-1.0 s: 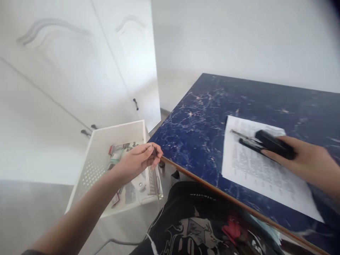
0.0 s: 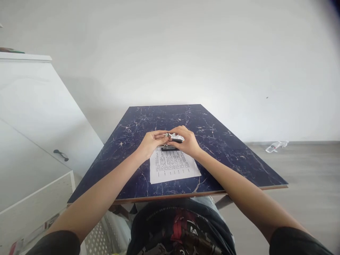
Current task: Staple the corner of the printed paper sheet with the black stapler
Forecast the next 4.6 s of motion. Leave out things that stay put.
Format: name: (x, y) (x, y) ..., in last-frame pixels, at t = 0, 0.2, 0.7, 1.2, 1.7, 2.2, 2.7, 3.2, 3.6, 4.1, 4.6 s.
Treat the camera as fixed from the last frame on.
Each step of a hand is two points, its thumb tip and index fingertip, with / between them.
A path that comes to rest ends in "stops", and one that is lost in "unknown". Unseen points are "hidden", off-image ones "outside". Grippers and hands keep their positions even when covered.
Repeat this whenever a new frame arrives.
strip of staples: (164, 135) (165, 134) (165, 134) (166, 133) (165, 134) (156, 131) (157, 133) (160, 139) (158, 145) hidden hidden
strip of staples: hidden hidden hidden hidden hidden (196, 121) (207, 125) stops
left hand: (171, 139)/(170, 133) (172, 138)/(171, 133) (171, 137)/(170, 132) (171, 137)/(169, 134) (171, 139)/(169, 135) (158, 131)/(156, 130) (157, 136)/(160, 132) (159, 144)/(162, 139) (160, 148)/(163, 144) (153, 147)/(159, 142) (161, 146)/(164, 143)
right hand: (168, 143)/(168, 134) (169, 141)/(167, 134) (170, 139)/(166, 135) (170, 139)/(168, 137) (171, 142)/(167, 136) (192, 124)/(195, 119) (205, 127)/(207, 126) (205, 127)/(206, 126) (209, 130)/(205, 124) (193, 127)/(191, 126) (171, 147)/(171, 146)

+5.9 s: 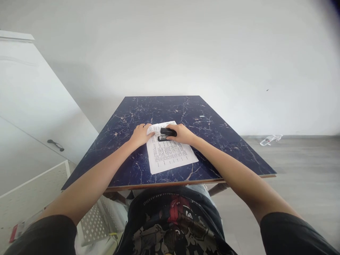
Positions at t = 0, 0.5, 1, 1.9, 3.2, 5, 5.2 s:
black stapler: (169, 134) (169, 134) (183, 123) (169, 138) (125, 144) stops
printed paper sheet: (169, 147) (169, 148) (169, 147) (177, 148) (130, 152) stops
strip of staples: (202, 116) (202, 116) (202, 116) (202, 116) hidden (197, 117) (176, 112)
left hand: (153, 133)/(152, 126) (153, 133)/(148, 124) (149, 133)/(152, 129) (154, 133)/(156, 129) (118, 121)/(110, 119) unknown
right hand: (167, 138)/(165, 132) (167, 138)/(165, 132) (180, 126)/(179, 120) (166, 142)/(168, 139) (219, 123)/(217, 125) (199, 117)/(195, 117) (178, 115)/(175, 115)

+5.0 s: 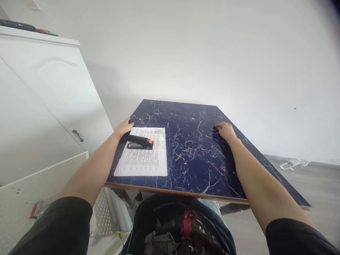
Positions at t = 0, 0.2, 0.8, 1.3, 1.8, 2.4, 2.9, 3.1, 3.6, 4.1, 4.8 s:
black stapler: (140, 143) (140, 143) (140, 143) (139, 143) (181, 145) (218, 132) (210, 138) (207, 138) (210, 139) (205, 140) (204, 140)
printed paper sheet: (144, 152) (144, 152) (144, 152) (145, 153) (188, 156) (188, 156) (182, 153) (180, 156) (182, 157) (183, 157) (185, 153)
strip of staples: (215, 127) (194, 120) (144, 119) stops
right hand: (218, 127)/(213, 127) (196, 123)/(193, 122) (146, 120)/(146, 120) (136, 149)/(139, 144) (179, 151)/(181, 147) (216, 133)/(217, 131) (209, 138)/(204, 132) (206, 136)/(202, 130) (206, 131)/(203, 128) (201, 132)/(198, 129) (199, 135)/(195, 128)

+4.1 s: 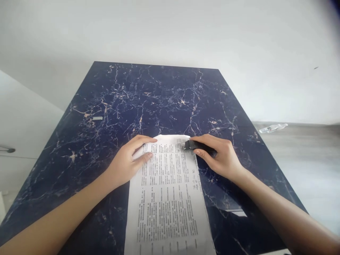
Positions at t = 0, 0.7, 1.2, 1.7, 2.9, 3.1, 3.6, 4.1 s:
black stapler: (201, 147) (196, 148) (194, 147) (191, 148) (212, 132) (214, 133) (203, 143) (151, 159)
printed paper sheet: (166, 191) (168, 188) (165, 186) (164, 186) (163, 187) (161, 184) (158, 177) (155, 193)
left hand: (151, 151)/(157, 142) (152, 151)/(159, 142) (154, 151)/(158, 142) (155, 151)/(159, 142) (144, 148)/(151, 144) (154, 161)/(156, 142) (150, 153)/(150, 136) (121, 139)/(131, 137)
right hand: (196, 149)/(191, 140) (192, 152)/(186, 140) (191, 153)/(186, 141) (189, 154)/(183, 142) (211, 136)/(209, 123) (213, 140)/(212, 128) (202, 153)/(199, 140) (154, 166)/(150, 150)

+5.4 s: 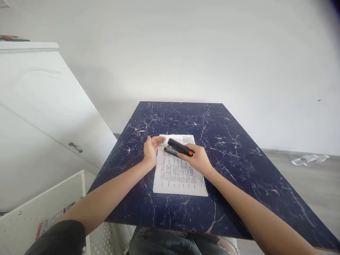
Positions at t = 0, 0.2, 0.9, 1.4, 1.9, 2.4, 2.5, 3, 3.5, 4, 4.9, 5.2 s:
black stapler: (180, 149) (184, 143) (183, 150) (178, 156) (178, 156) (178, 156) (178, 156) (178, 156) (180, 153) (183, 152) stops
strip of staples: hidden hidden (143, 132) (181, 132) (211, 132) (226, 136) stops
strip of staples: (142, 131) (142, 131) (142, 131) (142, 131) (142, 132) (142, 132) (144, 132) (157, 140) (163, 140) (167, 149) (168, 150) hidden
left hand: (150, 134)/(163, 138) (154, 133)/(166, 135) (155, 135)/(155, 131) (180, 161)/(177, 159) (151, 132)/(152, 131) (143, 133)/(144, 133) (146, 133)/(145, 132) (159, 135)/(157, 137) (162, 142)/(163, 139) (169, 151)/(169, 148) stops
right hand: (180, 153)/(182, 152) (191, 148)/(185, 144) (183, 155)/(184, 150) (182, 163)/(176, 154) (213, 136)/(209, 134) (228, 137)/(225, 137) (227, 136)/(226, 134) (184, 147)/(182, 148) (181, 154)/(179, 148) (183, 153)/(181, 147) stops

